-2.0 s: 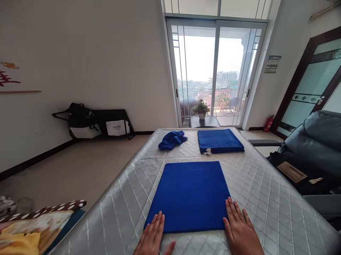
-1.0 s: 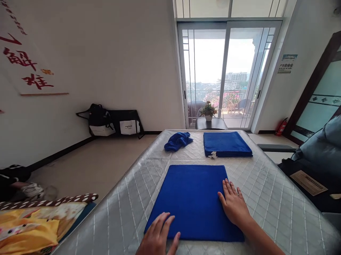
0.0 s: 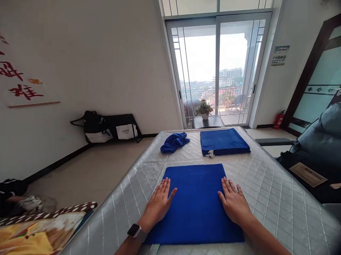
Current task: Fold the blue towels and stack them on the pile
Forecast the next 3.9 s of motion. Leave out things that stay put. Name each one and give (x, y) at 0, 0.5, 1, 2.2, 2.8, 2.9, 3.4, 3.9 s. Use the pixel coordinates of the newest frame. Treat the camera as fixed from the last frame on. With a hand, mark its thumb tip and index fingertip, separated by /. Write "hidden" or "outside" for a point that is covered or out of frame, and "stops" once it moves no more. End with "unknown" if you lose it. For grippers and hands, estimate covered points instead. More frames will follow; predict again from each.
left hand: (176, 192)/(170, 180) (176, 191)/(169, 180) (175, 192)/(169, 180) (202, 177)/(201, 167) (178, 176)/(172, 168) (178, 176)/(172, 168) (178, 177)/(173, 169) (217, 179)/(214, 170)
right hand: (219, 193)/(222, 180) (218, 187)/(219, 176) (215, 176)/(219, 166) (216, 175)/(220, 166) unknown

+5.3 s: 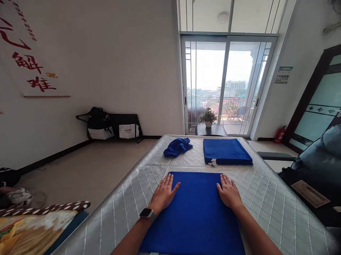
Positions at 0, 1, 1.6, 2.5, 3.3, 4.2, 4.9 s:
left hand: (179, 185)/(173, 176) (223, 185)/(222, 177) (197, 182)/(193, 173) (181, 179)/(172, 171) (217, 186)/(213, 177) (183, 181)/(176, 173) (182, 181)/(176, 172)

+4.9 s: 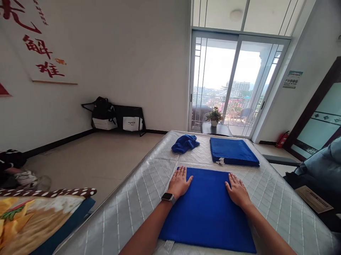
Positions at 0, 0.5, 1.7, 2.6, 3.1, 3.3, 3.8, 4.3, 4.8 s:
left hand: (192, 176)/(185, 167) (192, 176)/(185, 167) (215, 192)/(211, 179) (185, 183)/(180, 173) (185, 183)/(181, 173) (201, 188)/(196, 176) (226, 206)/(223, 189) (189, 198)/(182, 183) (187, 198)/(180, 184)
right hand: (227, 182)/(230, 174) (225, 192)/(230, 181) (227, 190)/(230, 181) (226, 190)/(230, 180) (228, 193)/(232, 183) (229, 196)/(232, 186) stops

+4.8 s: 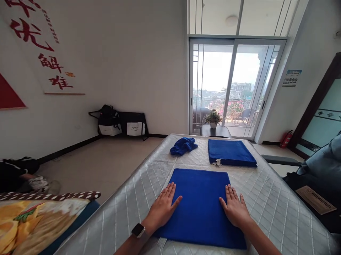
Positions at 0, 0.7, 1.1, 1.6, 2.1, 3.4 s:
left hand: (181, 199)/(176, 185) (180, 199)/(176, 185) (183, 200)/(178, 185) (231, 219)/(230, 197) (186, 205)/(184, 189) (180, 206)/(176, 189)
right hand: (222, 199)/(227, 187) (223, 204)/(227, 192) (224, 208)/(229, 195) (226, 210)/(227, 196) (225, 209)/(228, 195) (225, 222)/(229, 205)

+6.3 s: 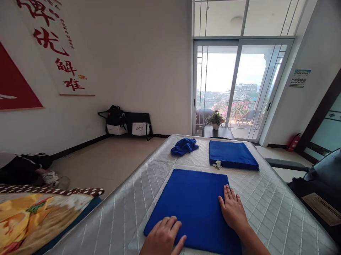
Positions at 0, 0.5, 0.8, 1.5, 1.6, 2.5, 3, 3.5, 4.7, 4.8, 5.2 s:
left hand: (189, 238)/(188, 226) (223, 211)/(222, 194) (201, 192)/(198, 180) (185, 180)/(178, 173) (185, 180)/(178, 173) (202, 185)/(198, 178) (228, 185)/(226, 177) (189, 176)/(185, 169) (185, 175)/(180, 168) (185, 176)/(181, 168) (190, 173)/(188, 168)
right hand: (221, 199)/(224, 188) (223, 203)/(221, 191) (221, 199)/(225, 188) (223, 196)/(225, 187) (222, 192)/(224, 183) (222, 185)/(224, 177) (225, 188)/(224, 178) (223, 186)/(224, 177) stops

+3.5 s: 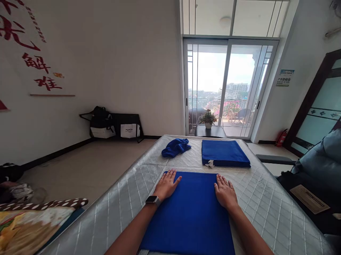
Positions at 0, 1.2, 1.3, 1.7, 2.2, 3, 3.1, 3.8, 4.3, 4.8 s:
left hand: (181, 178)/(177, 171) (176, 177)/(172, 170) (177, 177)/(172, 170) (182, 175)/(180, 169) (221, 187)/(217, 178) (177, 180)/(172, 172) (177, 180)/(172, 172) (177, 180)/(171, 172) (176, 180)/(171, 171) (223, 202)/(220, 187)
right hand: (216, 185)/(217, 176) (215, 184)/(217, 175) (215, 185)/(217, 175) (216, 185)/(217, 175) (217, 187)/(216, 177) (216, 185)/(217, 176) (216, 185)/(217, 176) (214, 189)/(217, 179) (213, 190)/(217, 181) (216, 195)/(216, 183)

